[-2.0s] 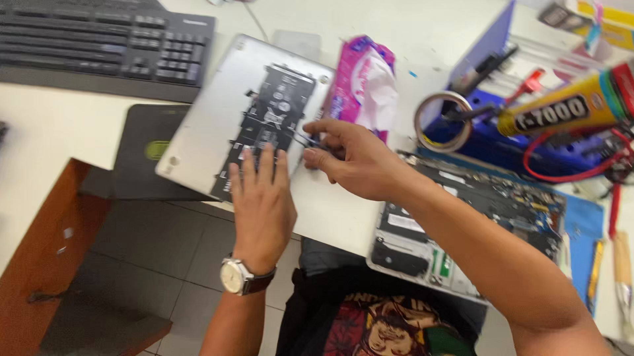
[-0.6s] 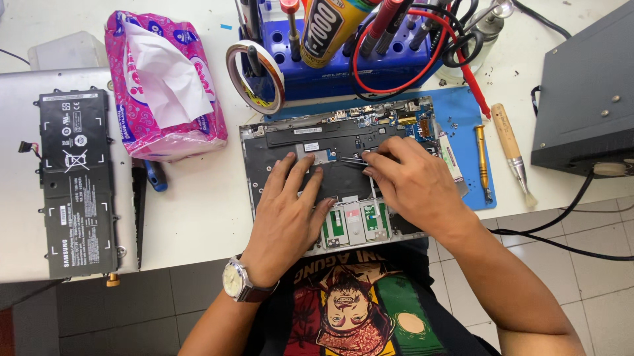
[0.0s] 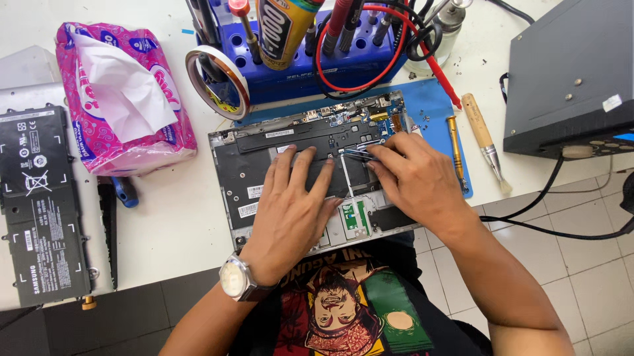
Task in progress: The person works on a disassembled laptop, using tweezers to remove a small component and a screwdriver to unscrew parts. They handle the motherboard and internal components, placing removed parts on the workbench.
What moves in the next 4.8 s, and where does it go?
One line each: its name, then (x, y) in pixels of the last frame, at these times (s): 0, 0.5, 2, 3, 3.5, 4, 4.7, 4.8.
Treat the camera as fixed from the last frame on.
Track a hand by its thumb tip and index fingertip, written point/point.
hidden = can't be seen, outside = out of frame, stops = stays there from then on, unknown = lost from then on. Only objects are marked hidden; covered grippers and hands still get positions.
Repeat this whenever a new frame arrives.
left hand: (339, 201)/(331, 164) (361, 208)/(343, 161) (359, 205)/(341, 164) (358, 203)/(340, 164) (312, 182)/(325, 154) (319, 178)/(325, 155) (326, 183)/(326, 157) (327, 184)/(327, 156)
right hand: (374, 161)/(371, 152) (368, 158)/(366, 150) (373, 153)/(373, 150) (370, 149)/(371, 150) stops

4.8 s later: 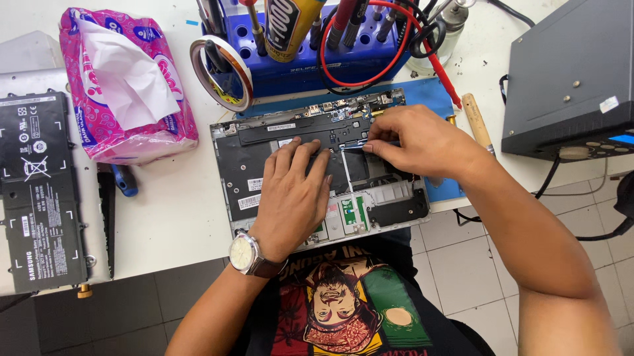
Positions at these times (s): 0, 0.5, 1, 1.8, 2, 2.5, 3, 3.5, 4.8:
blue metal tweezers: (357, 147) (357, 146) (358, 148) (358, 151) (358, 151) (359, 156) (354, 159) (351, 160) (436, 105)
left hand: (328, 178)/(329, 152) (328, 180)/(329, 153) (329, 180)/(329, 153) (332, 179)/(330, 150) (332, 179)/(329, 150) (328, 179)/(327, 152) (335, 181)/(335, 167) (335, 180)/(335, 167) (405, 186)/(412, 156)
right hand: (371, 145)/(372, 144) (369, 142)/(375, 143) (371, 143)/(375, 145) (369, 147)/(375, 146) (372, 149)/(375, 145) (372, 159)/(374, 153) (369, 158)/(369, 157) (364, 158)/(365, 155) (442, 109)/(446, 112)

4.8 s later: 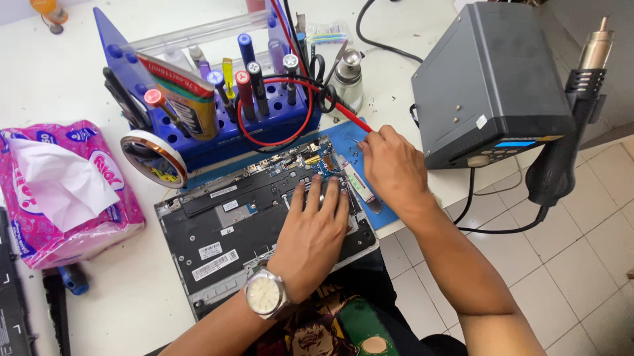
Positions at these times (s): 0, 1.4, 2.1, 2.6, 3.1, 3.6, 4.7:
blue metal tweezers: (358, 141) (312, 244) stops
left hand: (342, 220)/(343, 191) (270, 257)/(276, 248) (279, 251)/(279, 243) stops
right hand: (362, 144)/(368, 145) (317, 245)/(319, 239) (314, 241)/(312, 236) (314, 239)/(312, 235) (316, 241)/(314, 234) (312, 239)/(316, 233) (317, 237)/(320, 237)

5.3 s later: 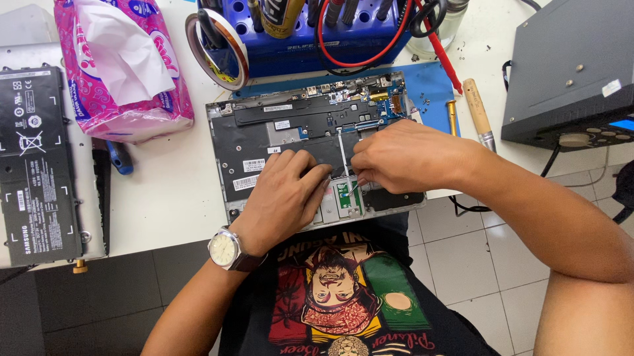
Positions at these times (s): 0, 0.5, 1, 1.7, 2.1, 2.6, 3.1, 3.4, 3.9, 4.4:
blue metal tweezers: (356, 186) (357, 185) (355, 178) (354, 178) (360, 179) (364, 179) (369, 167) (380, 164) (391, 200) (394, 197)
left hand: (327, 183)/(327, 173) (327, 180)/(328, 172) (334, 194)/(336, 186) (334, 187)/(332, 188) (334, 190)/(336, 183) (324, 179)/(337, 166) (309, 166)/(326, 145) (300, 163)/(313, 142) (334, 190)/(341, 167) (387, 220)/(379, 191)
right hand: (360, 178)/(365, 180) (363, 176)/(366, 180) (363, 166)/(369, 174) (361, 166)/(368, 173) (369, 166)/(374, 174) (373, 166)/(374, 174) (382, 162)/(387, 159) (392, 159)/(393, 154) (392, 211)/(395, 190) (396, 209)/(397, 191)

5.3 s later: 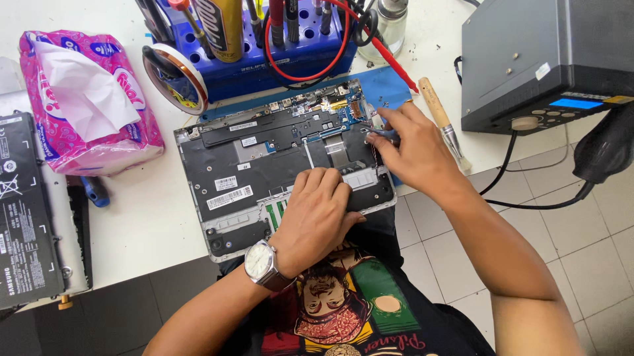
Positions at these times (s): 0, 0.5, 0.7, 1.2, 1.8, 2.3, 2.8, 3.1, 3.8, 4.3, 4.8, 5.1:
blue metal tweezers: (382, 133) (393, 130) (413, 150) (393, 178) (387, 178) (384, 178) (429, 148) (422, 124) (440, 143) stops
flat metal pry tool with white label: (377, 122) (377, 122) (377, 122) (377, 122) (377, 122) (377, 122) (377, 122) (377, 122) (392, 139) (405, 128) (459, 209) (448, 239)
left hand: (359, 221)/(341, 200) (358, 221)/(341, 197) (373, 218)/(363, 187) (377, 214)/(362, 195) (378, 211)/(360, 192) (372, 210)/(361, 193) (369, 209)/(361, 192) (367, 207)/(367, 190) (369, 205)/(368, 195) (371, 207)/(368, 195) (372, 209)/(372, 191) (373, 206)/(373, 190)
right hand: (371, 137)/(377, 113) (378, 127)/(378, 128) (387, 139)/(387, 149) (396, 178)/(384, 165) (393, 187)/(382, 170) (386, 194)/(381, 171) (421, 150)/(417, 134) (422, 138)/(426, 119) (394, 156)/(394, 129) (415, 149)/(415, 145) (420, 206)/(427, 204) (413, 225)/(407, 226)

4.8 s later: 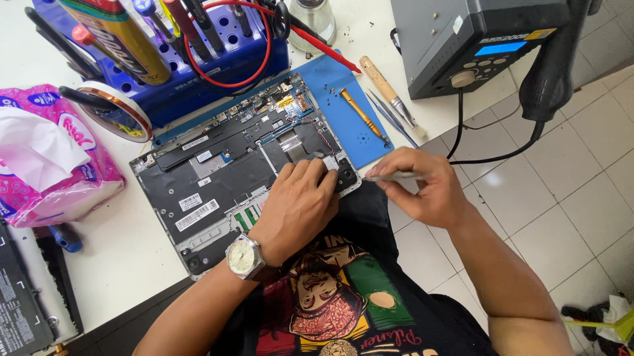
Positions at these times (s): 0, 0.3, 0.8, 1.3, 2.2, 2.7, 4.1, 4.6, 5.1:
flat metal pry tool with white label: (394, 176) (393, 207) (389, 211) (388, 204) (381, 202) (375, 206) (359, 188) (352, 186) (342, 177)
black laptop speaker module: (345, 177) (345, 177) (345, 177) (345, 177) (345, 177) (325, 183) (330, 168) (330, 164) (316, 159)
left hand: (336, 196)/(331, 178) (335, 192)/(333, 177) (334, 194)/(332, 182) (336, 192)/(332, 173) (321, 207)/(313, 161) (316, 201)/(310, 181) (251, 188)/(256, 168) (282, 184)/(276, 186) (230, 171)/(231, 156)
right hand: (375, 183)/(380, 178) (374, 202)/(367, 204) (374, 201)/(373, 203) (372, 194)/(369, 196) (367, 193)/(361, 193) (357, 192)/(351, 192) (351, 171)/(348, 172) (345, 164)/(340, 165) (330, 163)/(325, 161)

